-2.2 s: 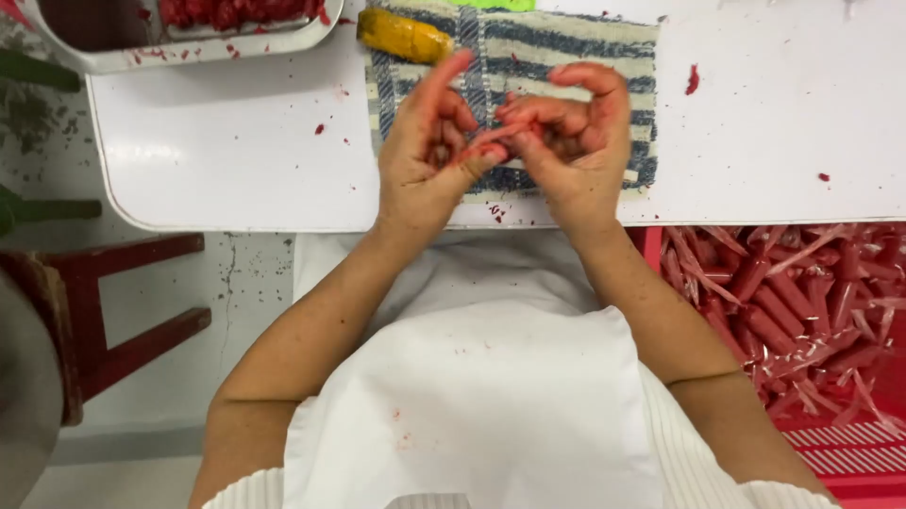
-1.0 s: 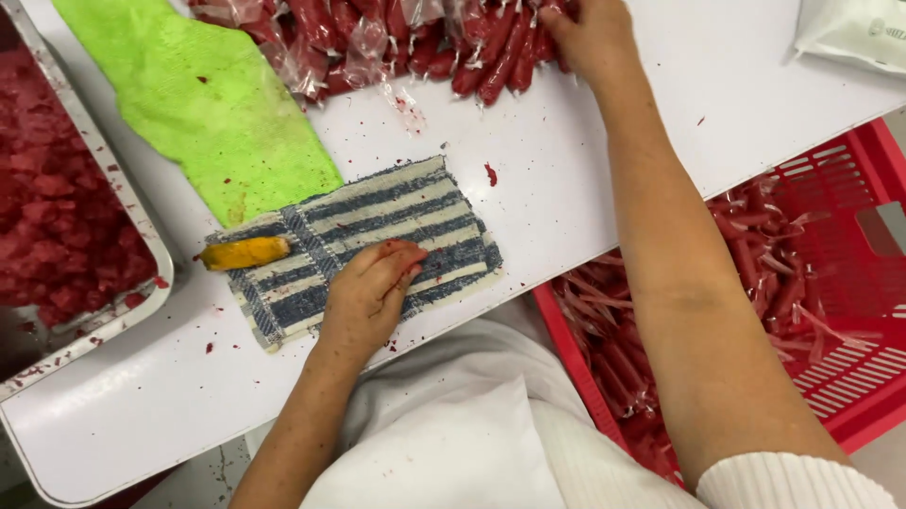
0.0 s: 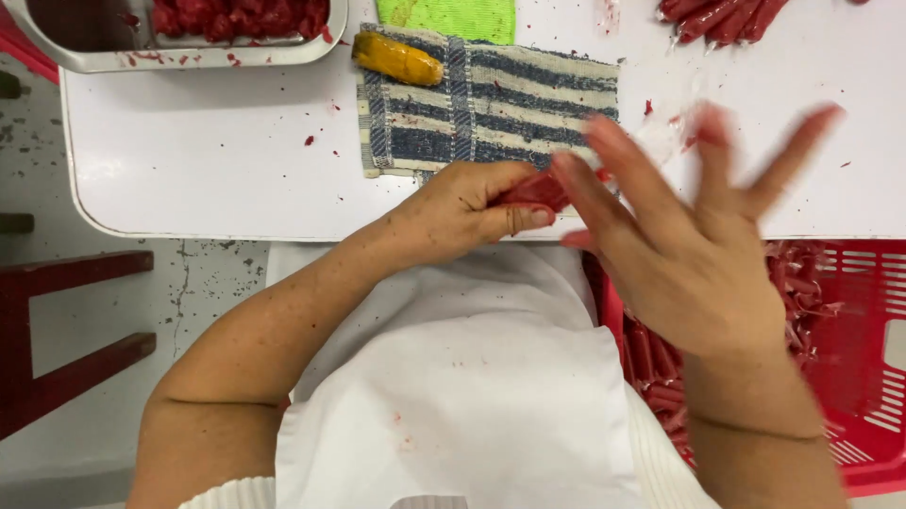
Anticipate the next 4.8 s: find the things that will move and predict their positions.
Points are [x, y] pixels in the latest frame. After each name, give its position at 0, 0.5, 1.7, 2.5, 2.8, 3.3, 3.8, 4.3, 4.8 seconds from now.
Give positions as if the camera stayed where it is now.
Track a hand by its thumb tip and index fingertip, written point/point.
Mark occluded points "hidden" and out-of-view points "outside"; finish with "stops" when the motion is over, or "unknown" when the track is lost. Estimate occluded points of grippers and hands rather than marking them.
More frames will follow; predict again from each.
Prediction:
yellow-handled pricking tool: [398, 59] [398, 59] [398, 59] [398, 59] [398, 59] [398, 59] [398, 59] [422, 67] [490, 151]
red sausage in plastic casing: [538, 192] [456, 203] [148, 317] [446, 167] [527, 162] [454, 210] [500, 201] [558, 124] [565, 121]
left hand: [549, 217]/[526, 218] [482, 221]/[434, 229] [152, 326]/[199, 303] [437, 68]/[468, 80] [483, 123]/[520, 146] [441, 206]/[450, 247] [467, 227]/[463, 250] [384, 88]/[396, 53] [480, 159]/[476, 125]
right hand: [581, 192]/[549, 154] [484, 173]/[508, 209] outside [503, 134]/[501, 149] [546, 159]/[539, 184] [457, 192]/[464, 209] [511, 184]/[500, 203] [612, 80]/[616, 91] [609, 82]/[616, 94]

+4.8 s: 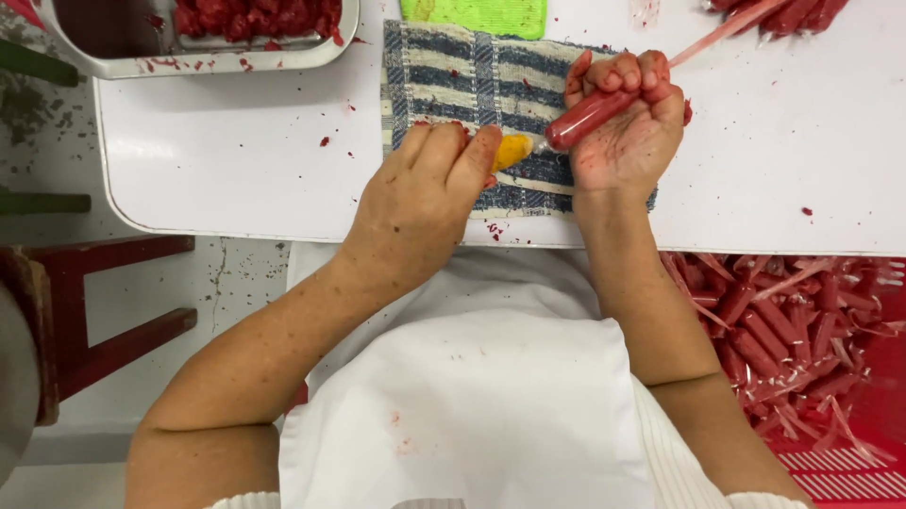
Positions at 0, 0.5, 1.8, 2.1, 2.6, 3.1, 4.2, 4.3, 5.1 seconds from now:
yellow-handled pricking tool: [507, 150] [479, 109] [400, 69] stops
red sausage in plastic casing: [592, 116] [580, 99] [500, 112] [514, 155] [530, 181] [527, 169] hidden hidden hidden
red sausage in plastic casing: hidden hidden hidden hidden hidden hidden hidden outside [601, 120]
left hand: [494, 160]/[490, 124] [475, 161]/[480, 54] [524, 162]/[523, 190] [518, 180]/[502, 211] [546, 217]/[515, 181] [512, 192]/[489, 133] [563, 172]/[585, 157] [566, 162]/[578, 154] [628, 182]/[610, 76]
right hand: [643, 74]/[650, 87] [641, 62]/[633, 73] [531, 134]/[525, 136] [535, 185]/[526, 193] [546, 204]/[518, 191] [520, 162]/[576, 124] [885, 99]/[863, 96] outside [658, 106]/[711, 57]

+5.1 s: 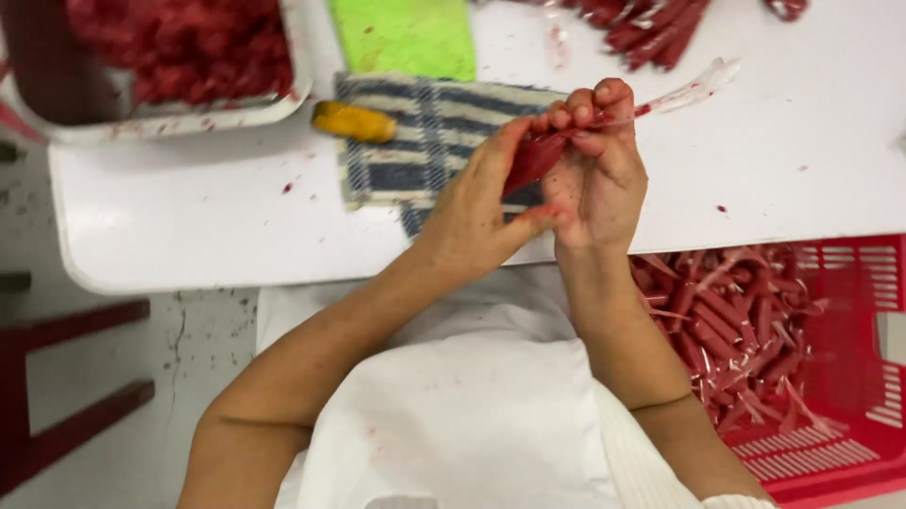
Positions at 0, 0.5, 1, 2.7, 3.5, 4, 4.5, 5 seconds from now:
red sausage in plastic casing: [535, 158] [494, 200] [457, 216] [284, 278] [422, 229] [467, 210] [463, 308] [439, 151]
left hand: [559, 208]/[533, 123] [483, 217]/[493, 206] [437, 234]/[444, 215] [208, 279]/[246, 294] [362, 155]/[394, 176] [315, 184]/[335, 162] [430, 276]/[430, 291] [469, 194]/[476, 210]
right hand: [575, 144]/[608, 104] [492, 201]/[504, 163] [477, 189]/[479, 212] [234, 43]/[129, 3] [460, 191]/[458, 207] [461, 202]/[465, 214] [492, 310]/[481, 315] [468, 176]/[467, 176]

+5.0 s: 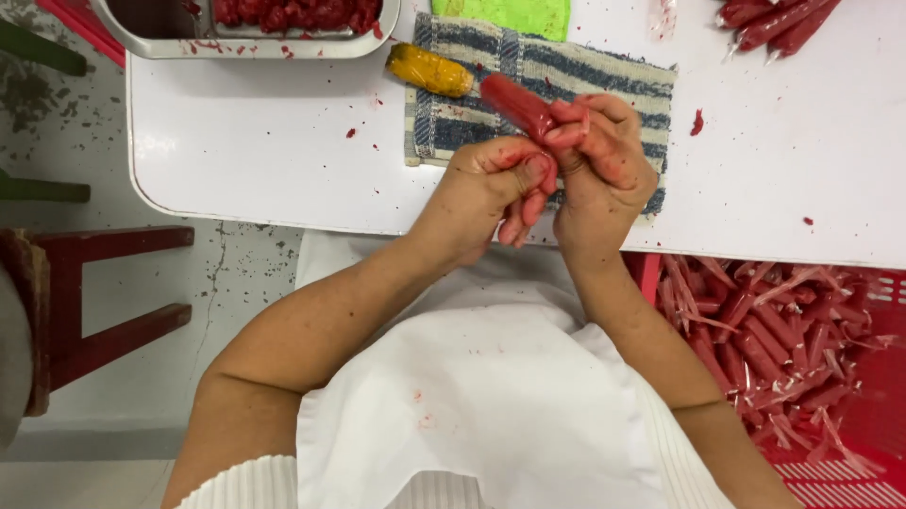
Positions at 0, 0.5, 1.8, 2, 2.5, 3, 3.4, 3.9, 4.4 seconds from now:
red sausage in plastic casing: [517, 106] [516, 188] [629, 289] hidden hidden hidden hidden hidden hidden
bunch of red sausages in plastic: hidden hidden hidden hidden outside outside outside [674, 82] [674, 82]
left hand: [547, 156]/[551, 174] [544, 213]/[531, 192] [550, 141]/[547, 145] [566, 169]/[596, 152] [568, 190]/[580, 185] [567, 195]/[573, 192] [569, 191]/[565, 192] [563, 188]/[576, 184] [566, 189]/[578, 183]
right hand: [553, 135]/[550, 135] [540, 186]/[528, 203] [614, 284]/[599, 277] [785, 291]/[784, 239] outside outside [663, 52]/[677, 5] outside [734, 45]/[730, 1]

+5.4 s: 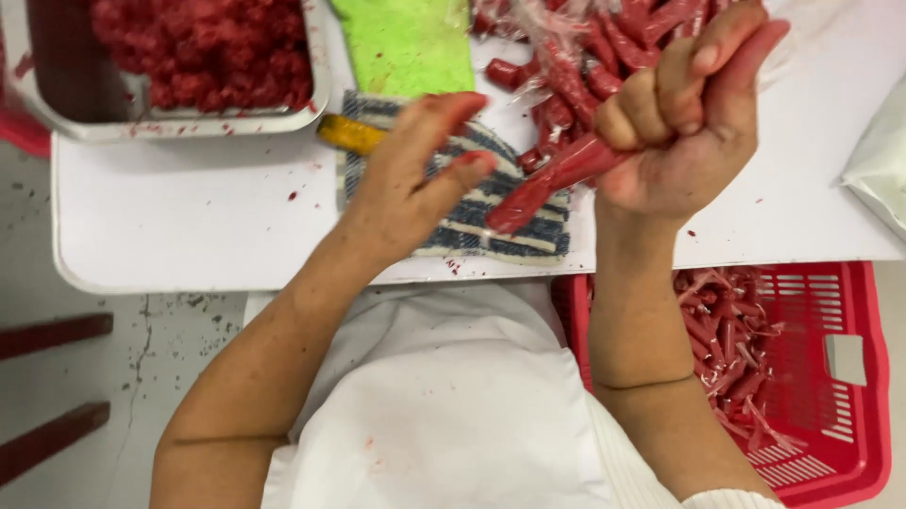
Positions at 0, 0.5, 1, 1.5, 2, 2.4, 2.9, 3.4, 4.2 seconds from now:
yellow-handled pricking tool: [351, 134] [351, 134] [351, 134] [377, 215] [347, 189] [323, 169] stops
red sausage in plastic casing: [549, 181] [473, 222] [450, 238] [456, 232] [456, 233] [479, 219] [454, 234] [423, 253] [249, 350]
left hand: [487, 163]/[486, 108] [482, 232]/[461, 237] [450, 257]/[431, 217] [371, 215]/[358, 199] [386, 201]/[383, 228] [464, 250]/[481, 165] [438, 204]/[473, 151] [426, 256]/[402, 256] [298, 356]/[287, 357]
right hand: [770, 38]/[700, 67] [489, 220]/[492, 169] [494, 214]/[500, 236] [515, 233]/[517, 245] [514, 233]/[514, 245] [527, 218]/[510, 224] [475, 194]/[454, 161] [444, 209]/[446, 185] outside

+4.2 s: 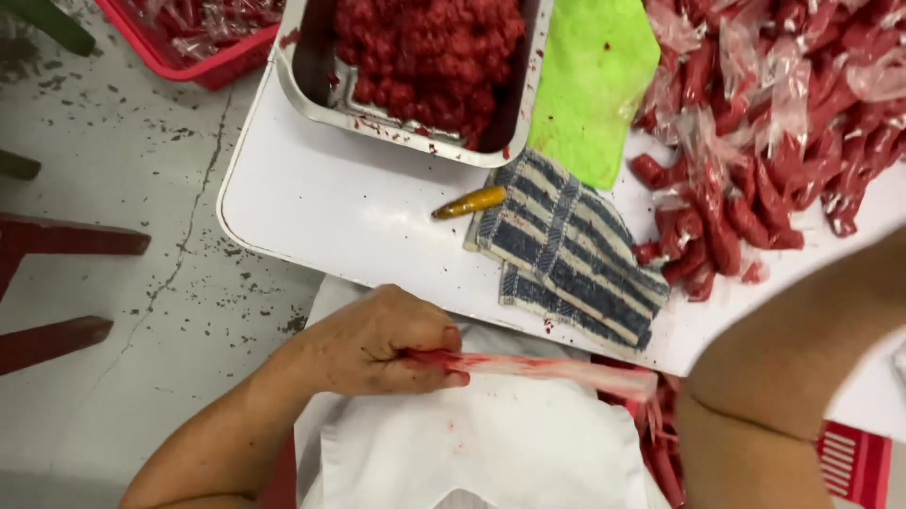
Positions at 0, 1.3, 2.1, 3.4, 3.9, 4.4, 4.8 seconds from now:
red sausage in plastic casing: [418, 361] [622, 283] [591, 270] [598, 297] [594, 280] [607, 277] [592, 309]
left hand: [467, 383]/[447, 378] [654, 290]/[631, 286] [522, 330]/[526, 347] [596, 337]/[596, 292] [581, 324]/[596, 287] [603, 295]/[608, 267] [611, 297]/[601, 293]
right hand: [835, 134]/[841, 78] [619, 266]/[592, 282] [566, 320]/[553, 318] [607, 303]/[595, 311] [614, 278]/[620, 262] [600, 296]/[611, 254] [589, 320]/[563, 289]

